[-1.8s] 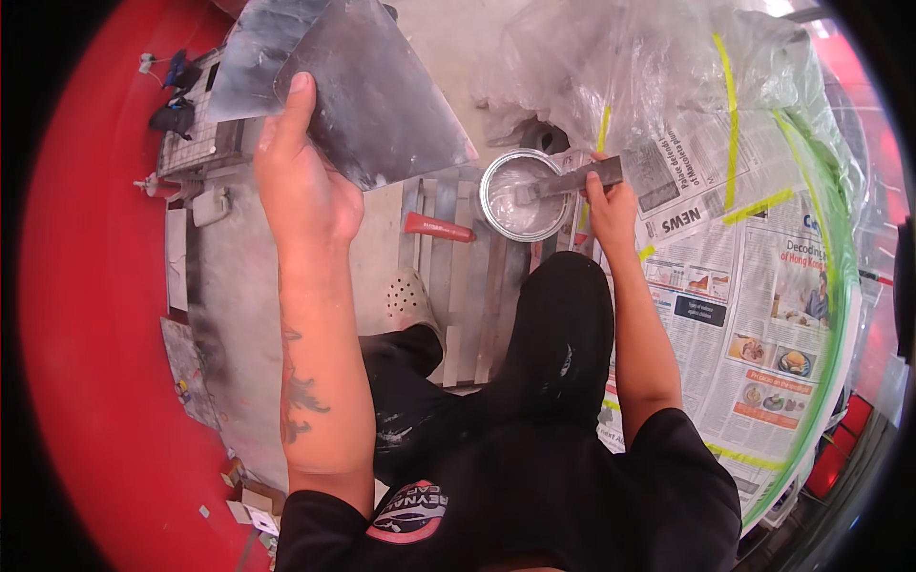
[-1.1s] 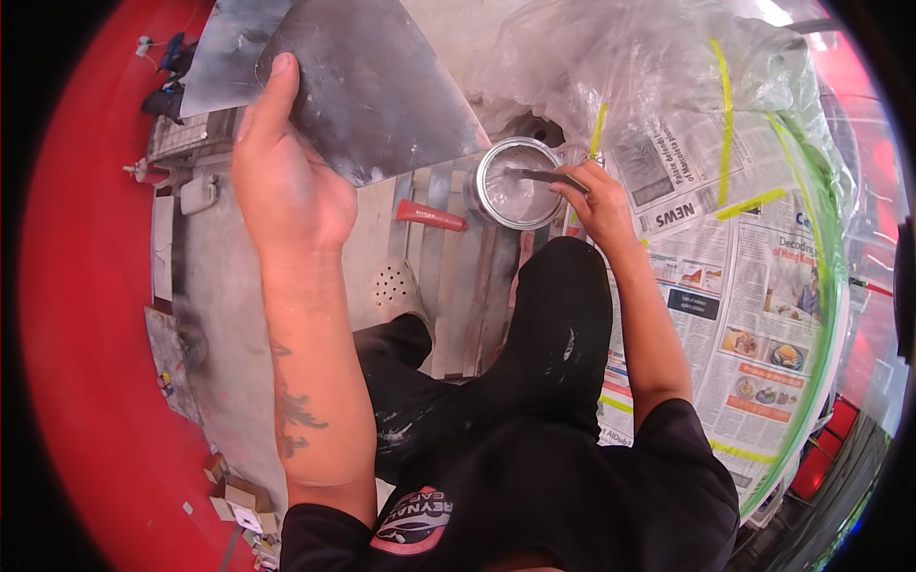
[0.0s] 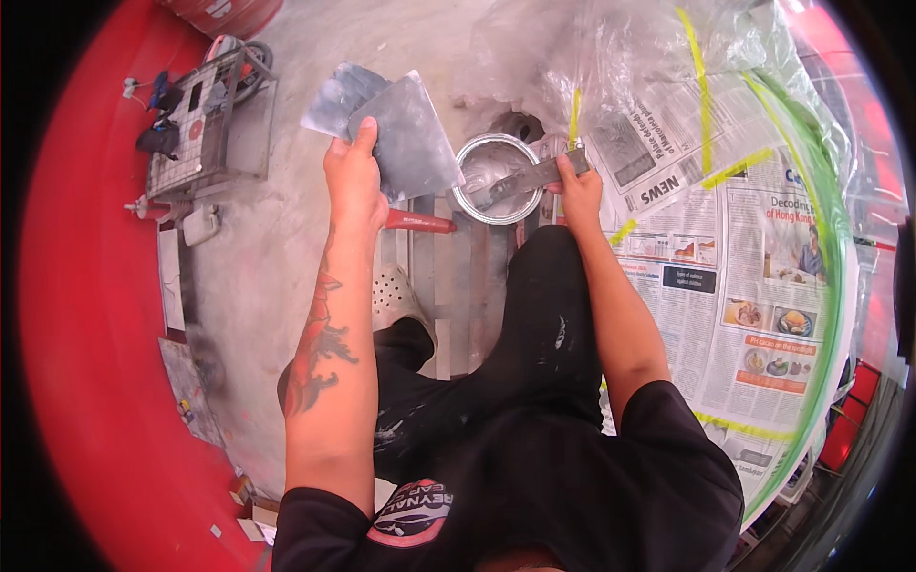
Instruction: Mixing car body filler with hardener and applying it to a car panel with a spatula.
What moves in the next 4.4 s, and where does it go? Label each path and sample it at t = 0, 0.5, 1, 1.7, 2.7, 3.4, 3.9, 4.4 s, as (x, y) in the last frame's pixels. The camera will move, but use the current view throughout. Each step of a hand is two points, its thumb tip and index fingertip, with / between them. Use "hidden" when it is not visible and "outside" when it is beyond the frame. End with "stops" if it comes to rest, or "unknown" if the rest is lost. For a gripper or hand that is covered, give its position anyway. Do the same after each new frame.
dark metal spatula blade: (406, 139) (429, 165) (445, 160) (456, 145) (457, 131) (461, 120) (467, 122) (388, 100)
blue-gray metal spatula blade: (343, 100) (384, 125) (398, 123) (411, 116) (409, 102) (406, 94) (407, 94) (314, 98)
long metal stirring stick: (534, 176) (585, 183) (631, 166) (633, 164) (641, 138) (633, 93) (587, 123) (523, 167)
left hand: (371, 118)/(373, 119) (403, 140)/(405, 142) (421, 141)/(419, 140) (433, 132)/(431, 127) (435, 119)/(428, 110) (438, 109)/(434, 102) (439, 105)/(443, 105) (344, 95)/(362, 84)
right hand: (558, 155)/(555, 164) (655, 179)/(643, 185) (728, 176)/(712, 175) (742, 171)/(724, 163) (724, 121)/(702, 133) (674, 47)/(666, 76) (600, 93)/(607, 106) (554, 162)/(568, 162)

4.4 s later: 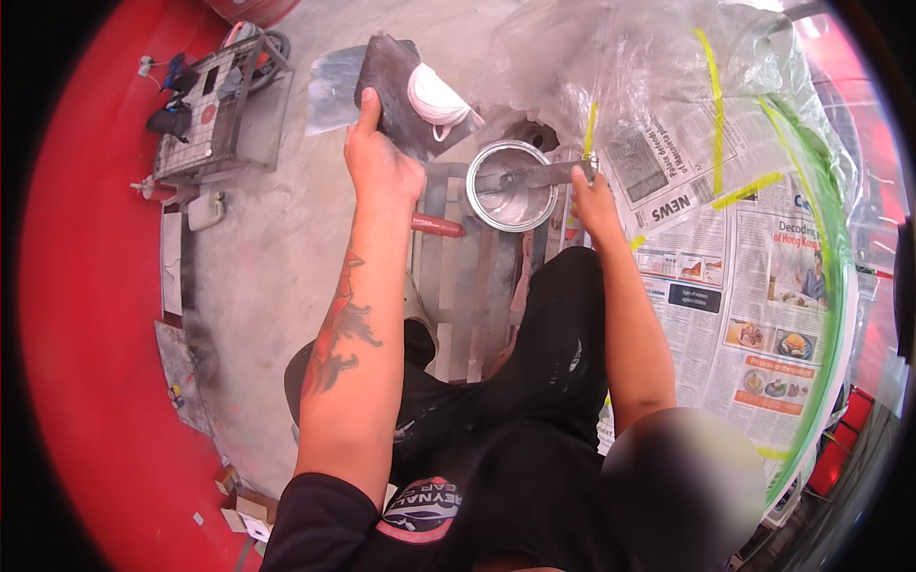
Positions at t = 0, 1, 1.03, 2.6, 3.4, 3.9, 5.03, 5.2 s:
dark metal spatula blade: (412, 97) (289, 142) (293, 138) (518, 196) (529, 206) (534, 206) (546, 208) (548, 208)
blue-gray metal spatula blade: (338, 89) (242, 125) (242, 121) (473, 128) (486, 131) (491, 129) (503, 124) (503, 123)
red hardener tube: (435, 226) (426, 238) (431, 239) (631, 225) (631, 198) (618, 191) (614, 184) (608, 182)
left hand: (368, 88)/(386, 79) (245, 146)/(269, 124) (246, 143)/(271, 120) (494, 157)/(504, 161) (505, 164)/(516, 164) (512, 165)/(519, 165) (523, 165)/(530, 158) (525, 164)/(531, 159)
right hand: (569, 173)/(582, 175) (429, 251)/(420, 226) (435, 255)/(425, 227) (610, 236)/(611, 221) (617, 208)/(610, 203) (614, 200)/(609, 195) (613, 191)/(614, 172) (612, 187)/(611, 169)

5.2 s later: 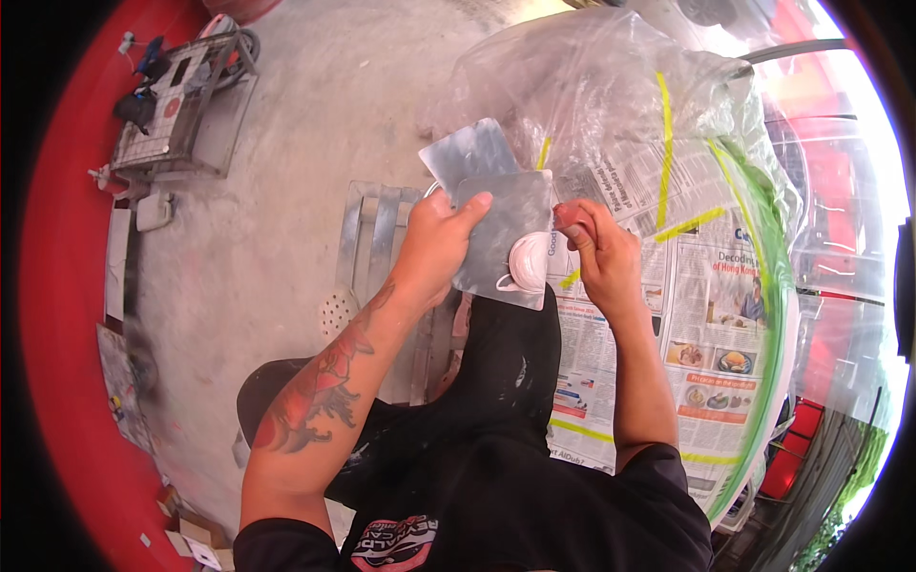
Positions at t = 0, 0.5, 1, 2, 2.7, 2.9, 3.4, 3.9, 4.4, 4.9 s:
blue-gray metal spatula blade: (469, 154) (471, 154) (472, 155) (476, 153) (473, 148) (474, 149) (464, 141) (455, 142) (473, 146) (473, 149)
left hand: (486, 195)/(491, 190) (489, 195)/(491, 190) (487, 200)/(488, 192) (490, 199)/(490, 190) (487, 194)/(487, 185) (489, 194)/(487, 185) (477, 188)/(476, 174) (472, 185)/(469, 175) (488, 193)/(482, 185) (491, 195)/(482, 187)

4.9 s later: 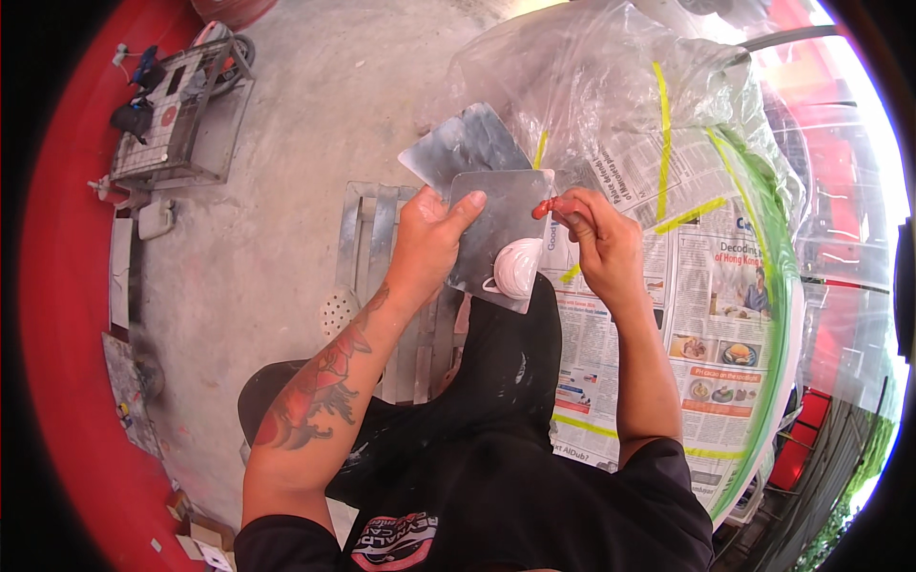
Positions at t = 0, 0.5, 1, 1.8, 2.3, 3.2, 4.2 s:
dark metal spatula blade: (499, 237) (494, 239) (359, 115) (289, 167) (368, 238) (722, 522) hidden
blue-gray metal spatula blade: (464, 146) (462, 140) (260, 104) (199, 155) (274, 167) (788, 365) (789, 551)
red hardener tube: (571, 209) (563, 212) (384, 260) (381, 263) (376, 264) (388, 261) (388, 261)
left hand: (483, 192)/(475, 184) (476, 192)/(473, 173) (299, 107)/(321, 95) (223, 163)/(252, 144) unknown
right hand: (564, 207)/(561, 196) (562, 215)/(558, 197) (397, 267)/(391, 254) (373, 232)/(375, 227) (380, 250)/(382, 250) (611, 513)/(605, 481) (787, 571)/(795, 536)

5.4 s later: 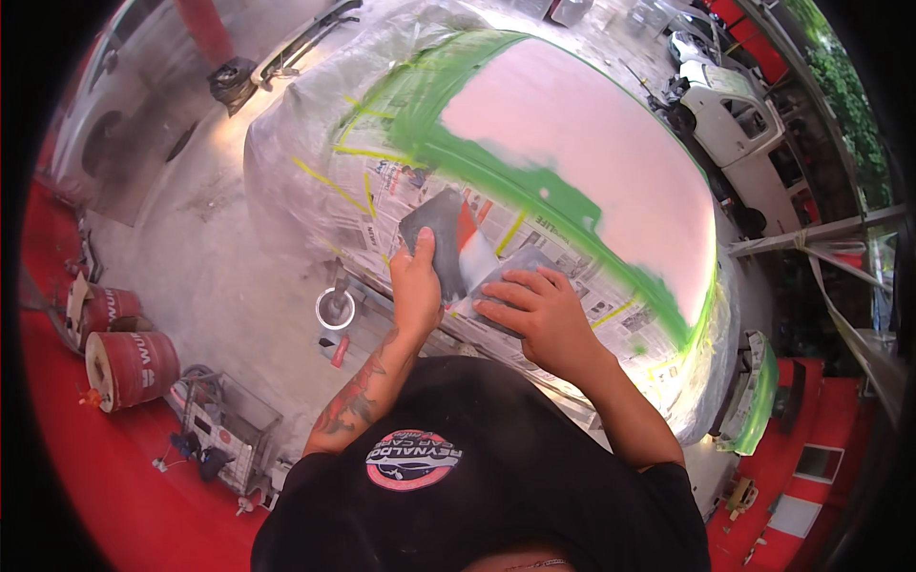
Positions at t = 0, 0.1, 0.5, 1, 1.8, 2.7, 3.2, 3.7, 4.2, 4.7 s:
dark metal spatula blade: (445, 243) (431, 228) (460, 269) (449, 262) (430, 236) (459, 247) (476, 242) (466, 255) (464, 256) (426, 224)
blue-gray metal spatula blade: (515, 283) (518, 293) (517, 290) (556, 259) (527, 293) (503, 290) (523, 273) (520, 283) (522, 299) (523, 314)
left hand: (421, 225)/(438, 225) (398, 215)/(418, 211) (423, 246)/(449, 239) (407, 242)/(441, 234) (390, 229)/(418, 221) (440, 254)/(470, 256) (454, 242)/(473, 255) (426, 239)/(463, 232) (438, 242)/(458, 252) (388, 217)/(418, 211)
right hand: (527, 320)/(482, 305) (536, 327)/(494, 308) (529, 309)/(500, 280) (563, 278)/(543, 236) (540, 326)/(509, 303) (536, 309)/(502, 276) (535, 314)/(493, 293) (524, 314)/(509, 279) (555, 301)/(534, 267) (531, 351)/(506, 335)

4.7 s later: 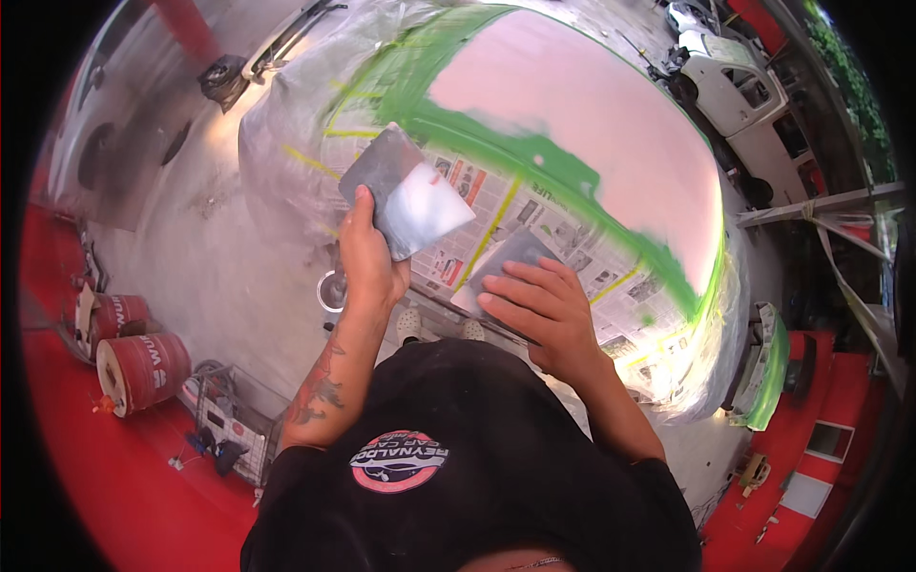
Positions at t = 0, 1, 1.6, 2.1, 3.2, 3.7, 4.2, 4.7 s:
dark metal spatula blade: (405, 193) (434, 221) (418, 210) (427, 240) (437, 233) (431, 231) (392, 207) (425, 236)
blue-gray metal spatula blade: (508, 279) (496, 271) (490, 271) (526, 242) (503, 279) (493, 285) (485, 290) (520, 246)
left hand: (364, 189)/(397, 180) (411, 228)/(443, 229) (376, 198)/(416, 199) (384, 231)/(415, 218) (391, 217)/(429, 208) (391, 218)/(426, 217) (356, 203)/(385, 193) (378, 230)/(414, 216)
right hand: (520, 320)/(489, 302) (522, 290)/(482, 250) (504, 306)/(466, 288) (534, 260)/(516, 219) (498, 303)/(477, 273) (533, 268)/(511, 227) (494, 326)/(461, 308) (527, 260)/(505, 217)

